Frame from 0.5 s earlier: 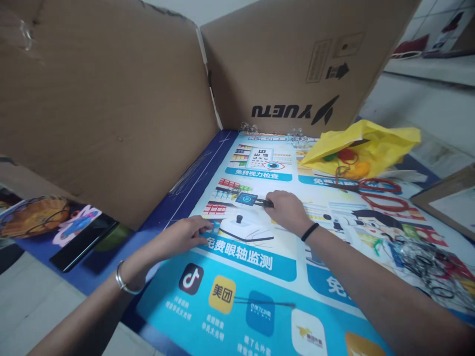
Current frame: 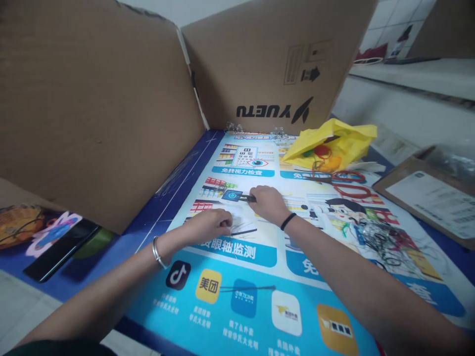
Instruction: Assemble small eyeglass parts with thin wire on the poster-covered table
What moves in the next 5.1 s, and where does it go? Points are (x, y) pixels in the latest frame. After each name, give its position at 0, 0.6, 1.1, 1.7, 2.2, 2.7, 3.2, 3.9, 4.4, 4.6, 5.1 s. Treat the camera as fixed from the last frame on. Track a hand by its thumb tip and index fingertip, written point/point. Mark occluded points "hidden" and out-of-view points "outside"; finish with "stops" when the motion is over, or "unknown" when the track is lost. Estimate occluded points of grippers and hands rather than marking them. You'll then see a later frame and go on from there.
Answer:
small black pliers: (250, 199) (250, 198) (251, 199) (250, 200) (250, 199) (251, 199) (251, 199) (251, 198) (256, 188) (261, 183) (261, 184)
thin wire piece with small bead: hidden hidden hidden hidden hidden hidden hidden (240, 215) (242, 191) (250, 186) (249, 184)
left hand: (229, 231)/(229, 231) (237, 223)/(233, 229) (237, 221)/(237, 226) (242, 220)/(253, 222) (242, 221)/(244, 226) (241, 221)/(245, 226) (240, 221)/(255, 223) (240, 215)/(244, 221) (240, 189)/(242, 193) (249, 182)/(251, 184) (249, 178)/(252, 180)
right hand: (253, 202)/(253, 200) (253, 200)/(253, 200) (253, 201)/(253, 201) (252, 201)/(252, 201) (252, 201)/(252, 201) (252, 201)/(252, 201) (253, 202)/(252, 201) (252, 201)/(252, 201) (246, 192)/(248, 196) (249, 188)/(252, 191) (249, 187)/(251, 191)

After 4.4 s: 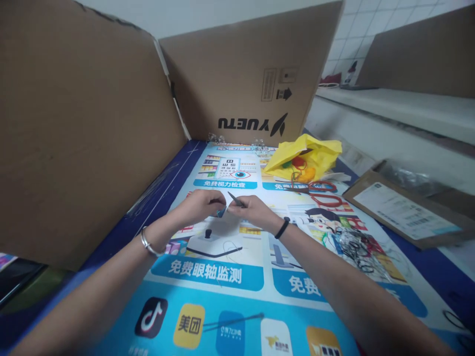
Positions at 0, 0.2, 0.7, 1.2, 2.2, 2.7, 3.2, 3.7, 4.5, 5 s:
thin wire piece with small bead: (226, 207) (233, 201) (232, 199) (230, 201) (226, 205) (226, 205) (226, 208) (226, 200) (226, 202) (224, 206)
left hand: (222, 205)/(226, 209) (232, 198)/(235, 199) (232, 193)/(235, 194) (232, 195)/(237, 195) (220, 192)/(224, 194) (225, 196)/(227, 198) (225, 197)/(227, 198) (224, 189)/(228, 194) (224, 193)/(231, 192) (224, 196)/(227, 195)
right hand: (229, 209)/(231, 212) (233, 203)/(235, 206) (232, 203)/(235, 206) (230, 203)/(234, 207) (241, 199)/(249, 202) (240, 200)/(248, 203) (241, 200)/(247, 203) (245, 206)/(246, 206) (244, 210)/(247, 212) (241, 200)/(244, 202)

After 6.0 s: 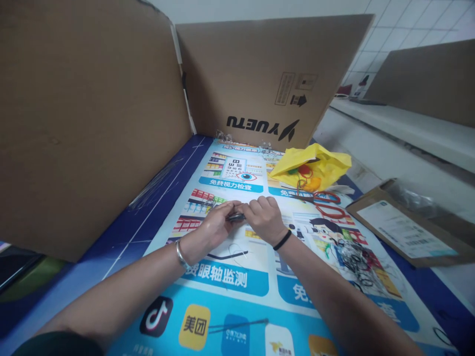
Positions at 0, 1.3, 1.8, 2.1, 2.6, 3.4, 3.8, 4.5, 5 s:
small black pliers: (240, 217) (243, 218) (247, 222) (252, 218) (249, 204) (253, 202) (264, 193) (277, 186) (271, 192)
thin wire piece with small bead: hidden hidden hidden hidden hidden (239, 207) (228, 193) (213, 198) hidden
left hand: (240, 204)/(241, 205) (239, 201)/(248, 203) (247, 212)/(255, 212) (236, 199)/(242, 200) (242, 203)/(248, 203) (240, 204)/(240, 207) (229, 195)/(228, 196) (213, 198)/(212, 199) (234, 242)/(236, 244)
right hand: (243, 208)/(248, 212) (246, 219)/(249, 222) (243, 230)/(250, 236) (250, 223)/(255, 225) (239, 209)/(241, 214) (242, 208)/(244, 211) (252, 194)/(250, 200) (268, 185)/(263, 192) (261, 190)/(258, 197)

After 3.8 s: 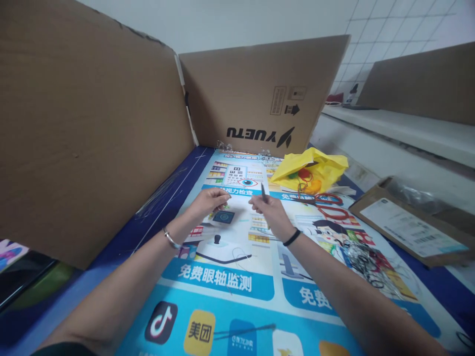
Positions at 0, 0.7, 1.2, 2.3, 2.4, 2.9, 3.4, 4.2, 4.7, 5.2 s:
small black pliers: (264, 196) (277, 189) (271, 196) (258, 206) (257, 206) (249, 210) (253, 207) (251, 205) (253, 212) (250, 214)
thin wire piece with small bead: (229, 198) (215, 205) hidden hidden hidden hidden hidden hidden hidden hidden
left hand: (230, 199)/(230, 201) (215, 204)/(215, 205) (237, 245)/(239, 247) (236, 247)/(231, 252) (236, 248)/(231, 252) (228, 230)/(226, 236) (236, 212)/(238, 214) (241, 203)/(246, 206) (232, 199)/(236, 203) (236, 203)/(239, 207)
right hand: (252, 197)/(251, 203) (268, 188)/(263, 196) (262, 194)/(259, 201) (250, 208)/(257, 214) (250, 208)/(257, 214) (240, 217)/(243, 222) (241, 217)/(241, 220) (242, 208)/(242, 212) (252, 206)/(259, 209) (251, 207)/(259, 210)

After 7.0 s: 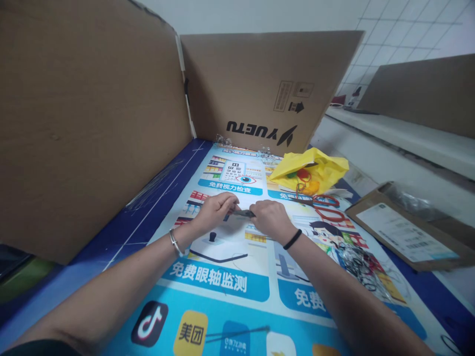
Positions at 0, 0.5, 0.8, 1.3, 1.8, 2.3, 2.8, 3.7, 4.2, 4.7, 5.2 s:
small black pliers: (248, 213) (251, 211) (247, 212) (241, 218) (241, 220) (241, 215) (243, 214) (246, 221) (250, 210) stops
thin wire piece with small bead: (237, 207) (237, 206) (236, 208) hidden hidden hidden hidden hidden (212, 195) (213, 199) hidden
left hand: (236, 199)/(241, 206) (235, 198)/(239, 204) (236, 198)/(240, 202) (242, 210)/(238, 211) (244, 211)/(237, 212) (238, 203)/(242, 203) (240, 199)/(249, 200) (245, 212)/(253, 211) (216, 192)/(216, 197) (214, 197)/(217, 196) (238, 251)/(232, 252)
right hand: (252, 215)/(254, 215) (256, 211)/(257, 213) (252, 204)/(257, 209) (247, 208)/(253, 212) (246, 209)/(252, 213) (246, 208)/(253, 214) (250, 214)/(252, 216) (246, 226)/(248, 226) (253, 212)/(252, 212) stops

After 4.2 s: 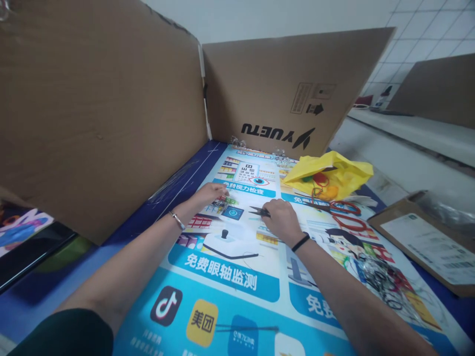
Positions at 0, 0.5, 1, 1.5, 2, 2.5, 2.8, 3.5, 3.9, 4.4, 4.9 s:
small black pliers: (263, 212) (262, 214) (262, 212) (262, 212) (261, 212) (261, 213) (260, 210) (267, 202) (265, 205) stops
thin wire piece with small bead: hidden hidden hidden hidden hidden hidden (245, 217) (252, 213) (253, 213) (252, 208) (246, 206)
left hand: (230, 191)/(229, 196) (227, 196)/(230, 195) (249, 249)/(244, 250) (244, 246)/(240, 253) (245, 245)/(240, 250) (239, 240)/(239, 246) (237, 223)/(236, 226) (256, 203)/(262, 208) (256, 204)/(262, 207) (254, 204)/(259, 201) (242, 197)/(246, 198)
right hand: (265, 213)/(265, 213) (266, 214)/(265, 215) (265, 213)/(265, 212) (265, 213)/(264, 213) (265, 213)/(264, 212) (264, 214)/(262, 213) (254, 215)/(261, 222) (255, 212)/(255, 213) (251, 211)/(255, 214) (252, 211)/(253, 214) (258, 209)/(256, 210)

